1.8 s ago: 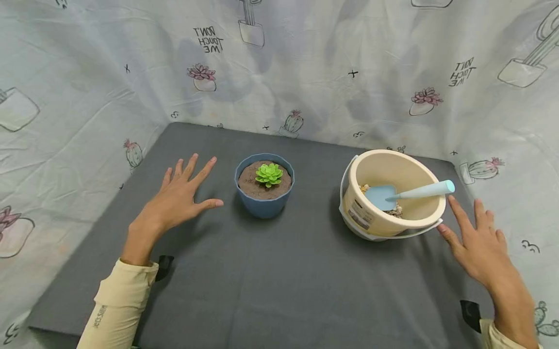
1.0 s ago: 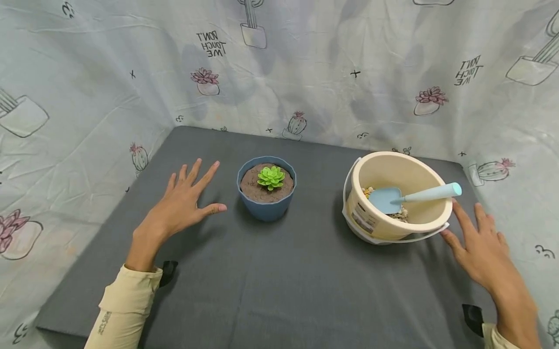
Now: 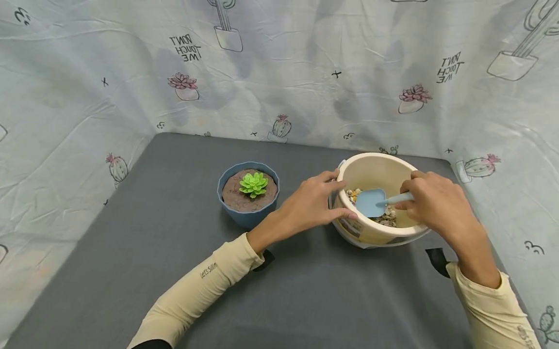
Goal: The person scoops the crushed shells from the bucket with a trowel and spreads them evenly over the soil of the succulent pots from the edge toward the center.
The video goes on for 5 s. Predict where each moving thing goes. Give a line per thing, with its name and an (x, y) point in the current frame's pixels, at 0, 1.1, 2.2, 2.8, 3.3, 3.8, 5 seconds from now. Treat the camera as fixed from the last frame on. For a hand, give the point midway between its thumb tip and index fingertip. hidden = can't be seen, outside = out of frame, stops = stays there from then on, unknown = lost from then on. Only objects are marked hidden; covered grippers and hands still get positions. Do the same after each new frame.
light blue plastic trowel: (394, 200) (393, 196) (396, 182) (291, 173) (256, 170) (251, 160) (424, 178)
left hand: (350, 200) (349, 199) (312, 192) (223, 182) (223, 181) (223, 182) (297, 188)
right hand: (397, 204) (403, 194) (414, 184) (299, 171) (254, 167) (250, 167) (432, 180)

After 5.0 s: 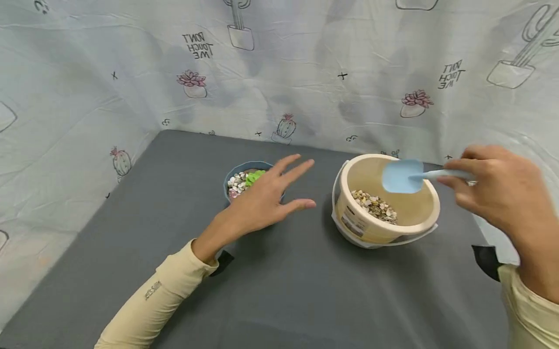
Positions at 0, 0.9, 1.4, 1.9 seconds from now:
light blue plastic trowel: (429, 175) (388, 193) (395, 191) (409, 190)
left hand: (308, 181) (356, 200) stops
right hand: (438, 176) (392, 189) (410, 189) (432, 189)

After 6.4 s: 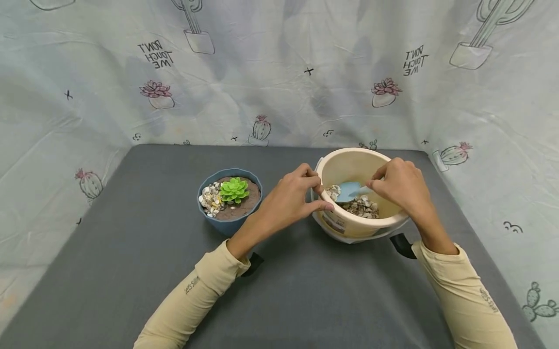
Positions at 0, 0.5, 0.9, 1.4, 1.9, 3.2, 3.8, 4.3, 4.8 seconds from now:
light blue plastic trowel: (363, 190) (377, 184) (389, 182) (327, 174) (252, 187) (250, 175) (392, 156) (378, 184) (367, 186)
left hand: (325, 203) (325, 205) (325, 204) (256, 192) (212, 198) (205, 194) (261, 193) (331, 196) (331, 198)
right hand: (367, 182) (395, 180) (410, 182) (348, 171) (266, 182) (264, 179) (406, 156) (384, 183) (372, 185)

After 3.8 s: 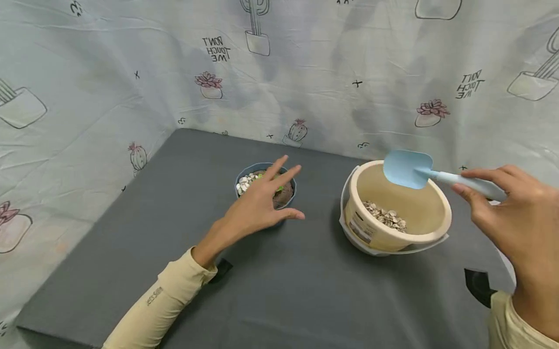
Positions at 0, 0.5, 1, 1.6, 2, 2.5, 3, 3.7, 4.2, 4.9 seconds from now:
light blue plastic trowel: (438, 175) (415, 201) (403, 202) (399, 204) (396, 203) (406, 198) (430, 198) (341, 184) (286, 187) (288, 179)
left hand: (300, 191) (367, 205) (365, 207) (365, 209) (365, 206) (364, 203) (363, 200) (265, 169) (251, 181) (250, 177)
right hand: (453, 178) (421, 201) (408, 202) (406, 196) (407, 193) (428, 192) (462, 192) (365, 179) (301, 183) (300, 185)

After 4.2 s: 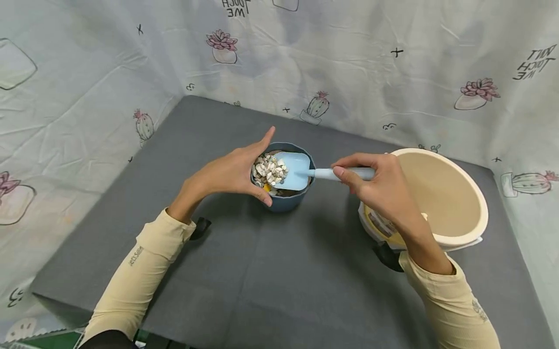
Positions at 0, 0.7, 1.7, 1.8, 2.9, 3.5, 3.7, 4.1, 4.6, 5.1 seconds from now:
light blue plastic trowel: (315, 174) (320, 165) (461, 177) (475, 179) (428, 194) (440, 192) (454, 191) (477, 190) (423, 173) (331, 178)
left hand: (272, 164) (272, 159) (373, 195) (394, 201) (402, 191) (403, 189) (405, 189) (402, 187) (324, 175) (273, 173)

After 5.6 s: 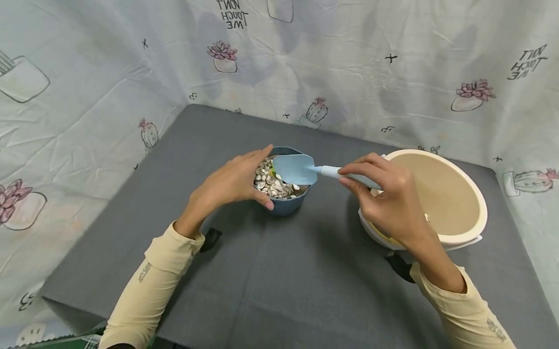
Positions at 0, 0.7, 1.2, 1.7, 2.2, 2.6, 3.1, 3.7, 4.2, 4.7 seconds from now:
light blue plastic trowel: (321, 171) (405, 162) (452, 191) (435, 199) (423, 194) (439, 187) (471, 186) (375, 171) (334, 168) (321, 170)
left hand: (270, 176) (310, 166) (397, 198) (399, 202) (399, 204) (398, 203) (395, 202) (294, 175) (274, 175) (264, 174)
right hand: (339, 179) (434, 168) (464, 194) (449, 200) (439, 183) (466, 180) (513, 180) (404, 163) (353, 161) (340, 171)

